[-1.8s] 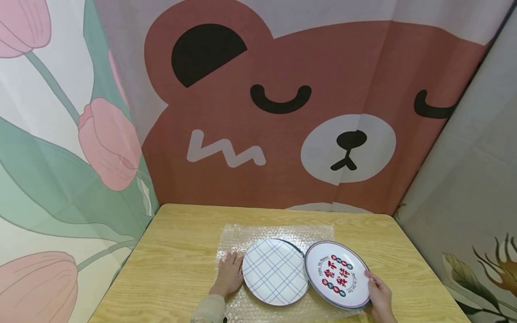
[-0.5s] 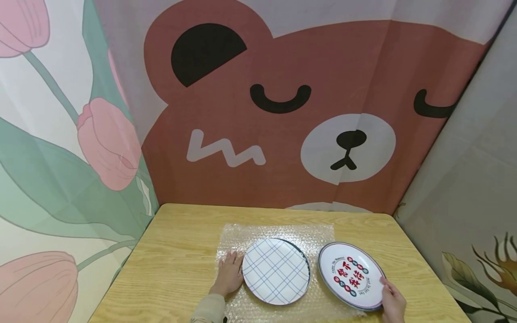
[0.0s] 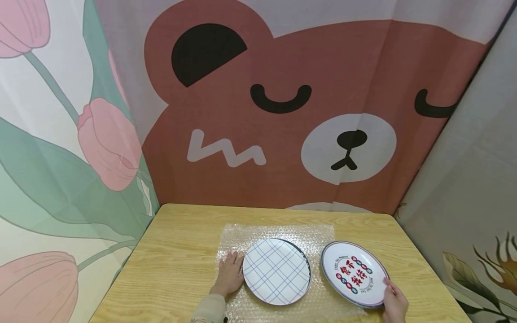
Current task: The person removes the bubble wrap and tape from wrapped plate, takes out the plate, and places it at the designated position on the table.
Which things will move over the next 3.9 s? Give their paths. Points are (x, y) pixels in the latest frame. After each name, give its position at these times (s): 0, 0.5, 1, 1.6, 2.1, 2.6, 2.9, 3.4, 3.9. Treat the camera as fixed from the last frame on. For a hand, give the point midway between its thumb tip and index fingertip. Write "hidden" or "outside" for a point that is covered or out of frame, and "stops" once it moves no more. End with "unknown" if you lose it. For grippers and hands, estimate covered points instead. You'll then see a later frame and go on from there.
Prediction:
white plate with red Chinese characters: (355, 275) (357, 270) (360, 268) (364, 262) (364, 259) (365, 258) (364, 258) (365, 258) hidden
right hand: (390, 282) (394, 281) (396, 277) stops

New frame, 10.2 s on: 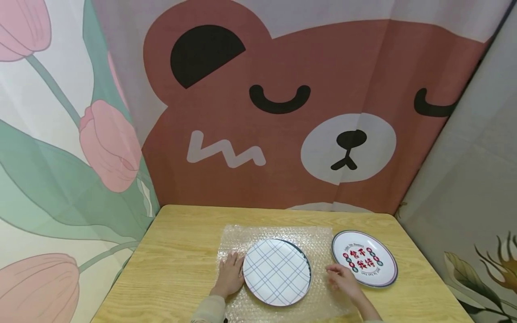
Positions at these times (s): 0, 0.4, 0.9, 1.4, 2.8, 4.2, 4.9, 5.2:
white plate with blue grid pattern: (276, 272) (276, 272) (276, 272) (276, 272) (276, 272) (281, 275) (286, 277) (287, 276)
right hand: (330, 272) (326, 272) (320, 272) (316, 273) (303, 276) (311, 274) (314, 275) (316, 275)

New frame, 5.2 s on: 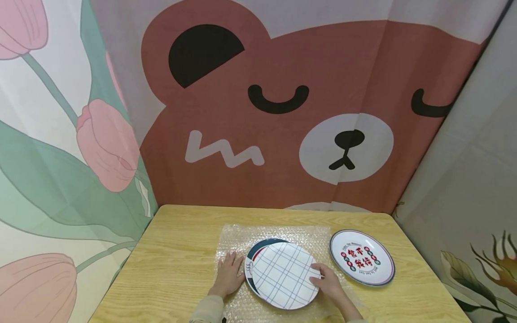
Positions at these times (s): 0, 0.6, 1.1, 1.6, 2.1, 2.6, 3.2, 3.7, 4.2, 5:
white plate with blue grid pattern: (286, 275) (287, 275) (288, 274) (290, 274) (292, 273) (295, 271) (301, 267) (306, 265) (312, 262) (321, 260)
right hand: (314, 274) (313, 271) (316, 271) (317, 271) (320, 270) (324, 268) (328, 265) (334, 264) (340, 264) (350, 266)

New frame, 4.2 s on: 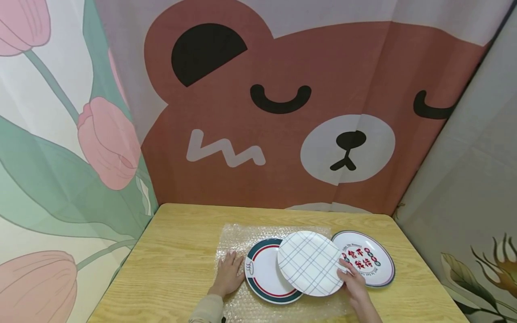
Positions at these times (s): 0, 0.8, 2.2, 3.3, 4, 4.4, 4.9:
white plate with blue grid pattern: (312, 263) (321, 261) (336, 260) (347, 259) (357, 259) (361, 259) (365, 259)
right hand: (340, 265) (350, 267) (365, 269) (376, 271) (385, 274) (389, 274) (391, 276)

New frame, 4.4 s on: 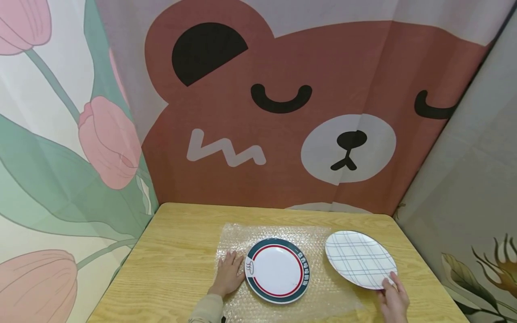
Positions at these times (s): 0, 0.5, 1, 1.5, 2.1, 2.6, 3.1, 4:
right hand: (390, 274) (392, 276) (393, 278) (394, 279) (395, 281) (393, 282) (394, 284) (390, 286)

